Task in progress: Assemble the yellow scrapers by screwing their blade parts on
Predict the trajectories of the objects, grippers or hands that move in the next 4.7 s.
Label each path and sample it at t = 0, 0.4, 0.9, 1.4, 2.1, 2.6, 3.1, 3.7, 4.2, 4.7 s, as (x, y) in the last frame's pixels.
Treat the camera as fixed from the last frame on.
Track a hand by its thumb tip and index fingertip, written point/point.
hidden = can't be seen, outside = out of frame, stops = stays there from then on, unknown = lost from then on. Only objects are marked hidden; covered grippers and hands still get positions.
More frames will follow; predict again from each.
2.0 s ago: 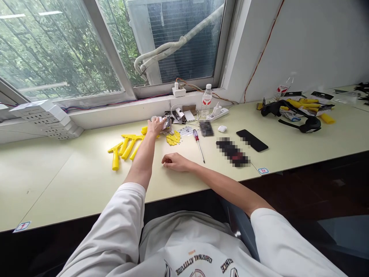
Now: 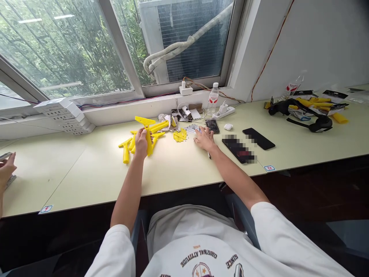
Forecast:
yellow scraper handle: (148, 137) (167, 152) (167, 158) (168, 161) stops
metal scraper blade: hidden hidden (188, 147) (187, 139) (182, 148) stops
left hand: (145, 128)/(148, 129) (172, 143)/(172, 143) (179, 146)/(176, 147) (178, 148)/(179, 146) (182, 154)/(183, 150) (181, 154)/(182, 151) stops
right hand: (195, 138)/(195, 133) (193, 140)/(188, 140) (192, 145)/(191, 146) (187, 142)/(189, 141) (181, 150)/(182, 147) (180, 149)/(183, 147) (179, 149)/(183, 148) (179, 148)/(182, 148) (192, 142)/(188, 138) (186, 143)/(184, 136)

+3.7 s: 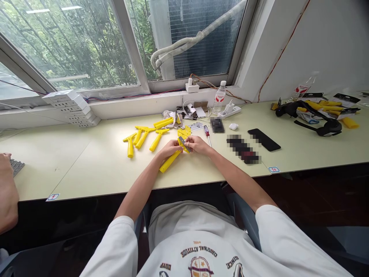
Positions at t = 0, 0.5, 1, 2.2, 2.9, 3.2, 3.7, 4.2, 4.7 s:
yellow plastic clamp plate: hidden hidden (188, 131) (191, 128) (184, 142) stops
right hand: (183, 145)/(186, 145) (196, 140)/(192, 135) (190, 140)/(188, 134) (195, 125)/(196, 125) (182, 138)/(183, 134) (182, 139)/(183, 136) (182, 139)/(183, 135) (181, 140)/(182, 137) (182, 141)/(184, 141)

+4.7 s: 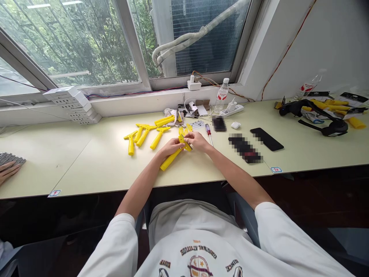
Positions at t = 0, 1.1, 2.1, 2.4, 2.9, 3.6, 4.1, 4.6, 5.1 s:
metal scraper blade: (188, 145) (184, 138) stops
yellow plastic clamp plate: hidden hidden (204, 124) (202, 127) (201, 127) (200, 135) hidden hidden hidden
right hand: (183, 139)/(185, 139) (185, 131)/(187, 128) (206, 126)/(203, 127) (204, 128)/(201, 129) (202, 125)/(201, 126) (203, 134)/(203, 129) (202, 131)/(201, 130) (197, 133)/(194, 134) (196, 135)/(194, 136)

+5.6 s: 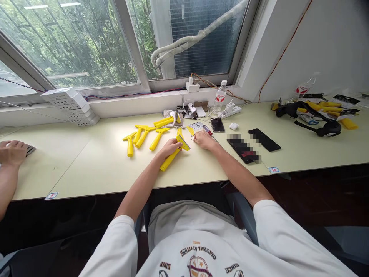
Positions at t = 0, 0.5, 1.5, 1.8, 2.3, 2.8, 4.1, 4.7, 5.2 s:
yellow scraper handle: (171, 158) (171, 158) (173, 160) (173, 160) (173, 158) (178, 146) (174, 145) (172, 145) (166, 148)
metal scraper blade: (184, 142) (185, 144) (189, 147) (188, 146) (190, 147) hidden (187, 146) stops
yellow plastic clamp plate: (183, 143) (184, 144) (187, 148) (186, 146) (188, 147) (188, 145) (209, 167) (209, 167) (204, 157)
left hand: (182, 145)/(183, 147) (184, 147)/(183, 148) (186, 149)/(185, 151) (186, 147)/(185, 149) (186, 149)/(184, 150) (181, 151)/(184, 140) (175, 146)/(178, 138) (176, 144)/(180, 138) (200, 165)/(204, 165)
right hand: (194, 140)/(195, 140) (189, 137)/(191, 140) (182, 143)/(184, 139) (183, 141)/(184, 142) (184, 142)/(187, 141) (185, 139)/(190, 140) (191, 145)/(186, 142) (191, 143)/(189, 143) (193, 143)/(188, 144)

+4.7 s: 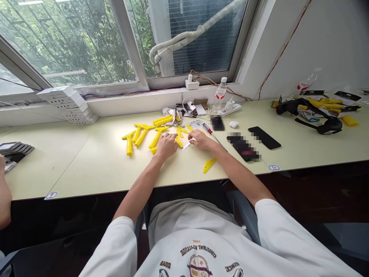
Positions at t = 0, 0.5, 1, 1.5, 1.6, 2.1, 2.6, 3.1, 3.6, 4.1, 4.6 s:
yellow scraper handle: (171, 144) (165, 147) (165, 147) (165, 147) (165, 147) (165, 147) (165, 147) (165, 147) (164, 147) (160, 148) (168, 145)
metal scraper blade: (187, 145) (188, 146) (193, 141) (189, 140) (189, 140) (191, 140) (191, 137) (187, 130) (189, 133) stops
yellow plastic clamp plate: (209, 165) (203, 156) (189, 145) (186, 148) stops
left hand: (176, 142)/(179, 136) (200, 164)/(204, 164) (184, 143)/(187, 142) (176, 142)/(176, 141) (176, 141)/(175, 142) (176, 141)/(175, 140) (186, 140)/(187, 141) (185, 134)/(187, 134) (178, 135)/(176, 134) (175, 140)/(173, 138) (176, 142)/(172, 141)
right hand: (191, 141)/(188, 141) (192, 142)/(188, 143) (198, 141)/(195, 140) (198, 141)/(196, 140) (198, 141)/(197, 141) (198, 140)/(195, 138) (196, 139)/(195, 140) (192, 131)/(194, 127) (188, 137)/(190, 136) stops

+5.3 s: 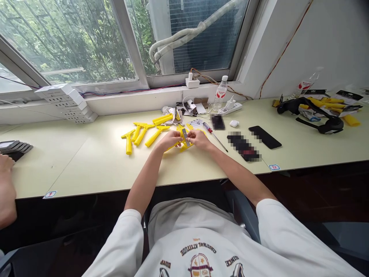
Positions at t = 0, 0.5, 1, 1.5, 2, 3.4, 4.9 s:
metal scraper blade: (186, 138) (186, 139) (180, 142) (181, 143) (182, 146) stops
left hand: (186, 141)/(185, 141) (187, 139)/(183, 142) (181, 141)/(177, 142) (182, 139)/(178, 143) (181, 140)/(180, 142) (183, 146)/(181, 145) (182, 147)/(179, 146)
right hand: (185, 140)/(187, 139) (183, 141)/(187, 139) (190, 144)/(187, 144) (192, 140)/(190, 139) (187, 136)/(187, 135) (181, 136)/(183, 136) (196, 122)/(196, 122)

